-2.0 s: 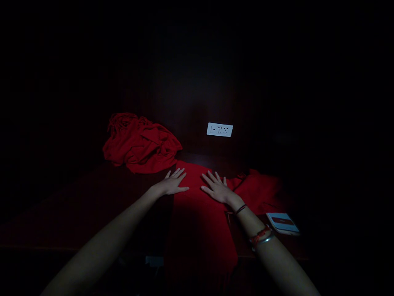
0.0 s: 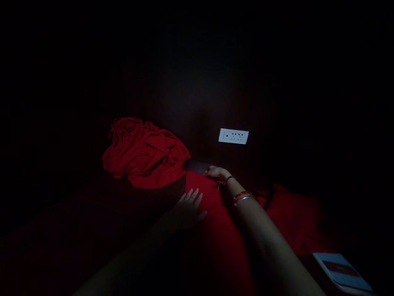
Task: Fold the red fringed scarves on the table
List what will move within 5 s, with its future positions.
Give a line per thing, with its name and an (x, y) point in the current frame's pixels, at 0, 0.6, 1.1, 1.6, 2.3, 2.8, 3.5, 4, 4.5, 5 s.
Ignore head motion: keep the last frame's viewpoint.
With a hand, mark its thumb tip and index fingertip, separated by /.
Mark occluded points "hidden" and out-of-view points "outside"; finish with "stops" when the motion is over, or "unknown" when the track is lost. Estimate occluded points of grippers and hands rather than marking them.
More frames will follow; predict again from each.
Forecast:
red fringed scarf: (215, 229) (219, 227) (215, 224) (212, 223) (210, 221) (209, 221) (211, 226) (219, 242) (216, 243) (217, 240)
left hand: (205, 213)/(201, 195) (205, 210)/(202, 195) (198, 173)/(200, 175) (198, 168)/(198, 171) (202, 168)/(202, 170) (198, 173)/(202, 171) (202, 178)/(199, 168) (198, 189)/(199, 181) (198, 197)/(197, 187) (200, 198)/(195, 187)
right hand: (205, 176)/(205, 176) (209, 177)/(205, 177) (216, 183)/(212, 181) (210, 176)/(211, 180) (210, 175)/(208, 176) (215, 180)/(214, 179) (208, 183)/(209, 173) (209, 190)/(213, 177) (223, 207)/(226, 195) (226, 195)/(229, 191)

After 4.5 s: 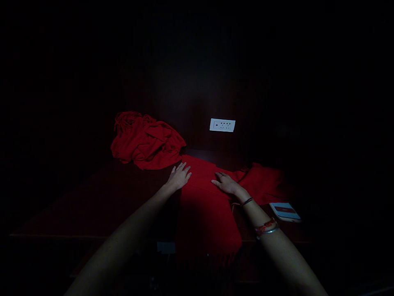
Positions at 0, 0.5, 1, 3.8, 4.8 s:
red fringed scarf: (206, 206) (207, 204) (210, 206) (206, 193) (242, 201)
left hand: (192, 174)/(191, 168) (193, 175)/(190, 168) (197, 182)/(195, 172) (191, 181)/(190, 172) (221, 168)/(222, 168)
right hand: (211, 180)/(214, 173) (214, 172)/(217, 170) (215, 186)/(214, 178) (198, 162)/(198, 159) (275, 134)/(275, 134)

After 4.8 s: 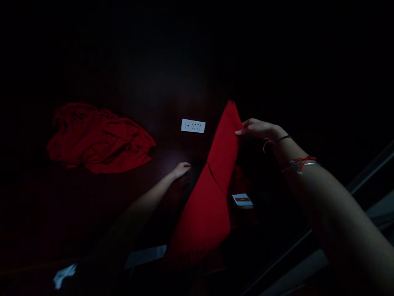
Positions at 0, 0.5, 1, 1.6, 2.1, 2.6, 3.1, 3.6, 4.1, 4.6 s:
red fringed scarf: (209, 196) (220, 204) (218, 199) (186, 195) (180, 196) (183, 195) (183, 199) (184, 200) (174, 198) (173, 198)
left hand: (191, 167)/(192, 166) (213, 177)/(215, 172) (194, 161)/(196, 158) (97, 162)/(106, 154) (155, 180)/(151, 170) (163, 176)/(161, 168) (171, 176)/(164, 166) (175, 183)/(168, 171) (164, 175)/(158, 165) (157, 185)/(158, 172)
right hand: (234, 134)/(235, 134) (244, 154)/(244, 154) (241, 157)/(240, 157) (189, 149)/(189, 148) (179, 162)/(178, 158) (188, 167)/(192, 160) (189, 176)/(193, 167) (198, 182)/(198, 168) (196, 186)/(193, 172) (192, 190)/(189, 171)

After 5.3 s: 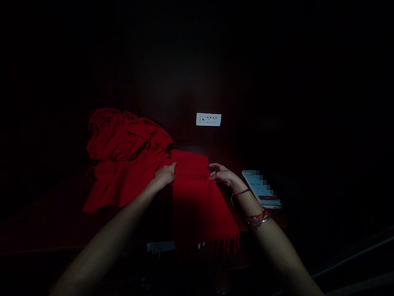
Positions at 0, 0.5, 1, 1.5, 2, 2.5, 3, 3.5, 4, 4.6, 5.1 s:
red fringed scarf: (195, 195) (195, 195) (196, 195) (196, 194) (198, 195) (198, 195) (198, 193) (204, 191) (205, 192) (206, 197) (206, 197)
left hand: (174, 176)/(176, 164) (176, 174)/(174, 163) (176, 173)/(175, 163) (175, 174)/(178, 167) (183, 179)/(183, 174) (188, 175)/(184, 166) (185, 171)/(177, 164) (182, 173)/(174, 166) (174, 181)/(165, 170) unknown
right hand: (211, 179)/(208, 167) (211, 180)/(207, 170) (212, 180)/(209, 170) (212, 178)/(209, 167) (206, 179)/(204, 170) (201, 177)/(203, 168) (186, 168)/(188, 162) unknown

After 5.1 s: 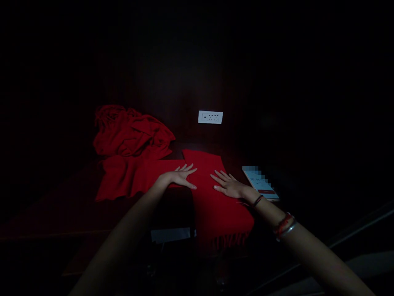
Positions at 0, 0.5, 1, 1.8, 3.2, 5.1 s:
red fringed scarf: (208, 192) (208, 192) (208, 192) (208, 192) (208, 192) (195, 181)
left hand: (194, 189)/(197, 169) (197, 182)/(198, 167) (195, 191)/(196, 170) (191, 170)/(189, 162) unknown
right hand: (213, 188)/(211, 176) (212, 185)/(211, 171) (203, 185)/(207, 172) (198, 177)/(198, 165) (231, 216)/(219, 196) unknown

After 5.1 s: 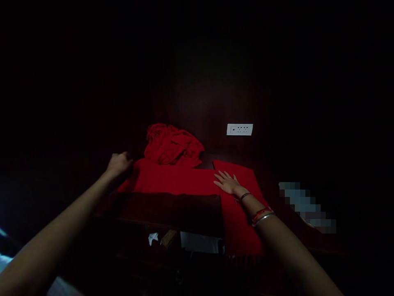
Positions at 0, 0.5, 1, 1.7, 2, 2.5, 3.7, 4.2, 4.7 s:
red fringed scarf: (225, 193) (228, 194) (228, 195) (230, 195) (230, 195) (230, 195) (246, 197) (246, 203) (244, 203)
left hand: (135, 163)/(131, 160) (165, 181)/(171, 177) (145, 173)/(145, 167) (204, 182)/(202, 174) (204, 185)/(201, 176) (200, 181)/(201, 175) (222, 138)/(225, 137) (222, 172)/(222, 167) (216, 166)/(217, 161)

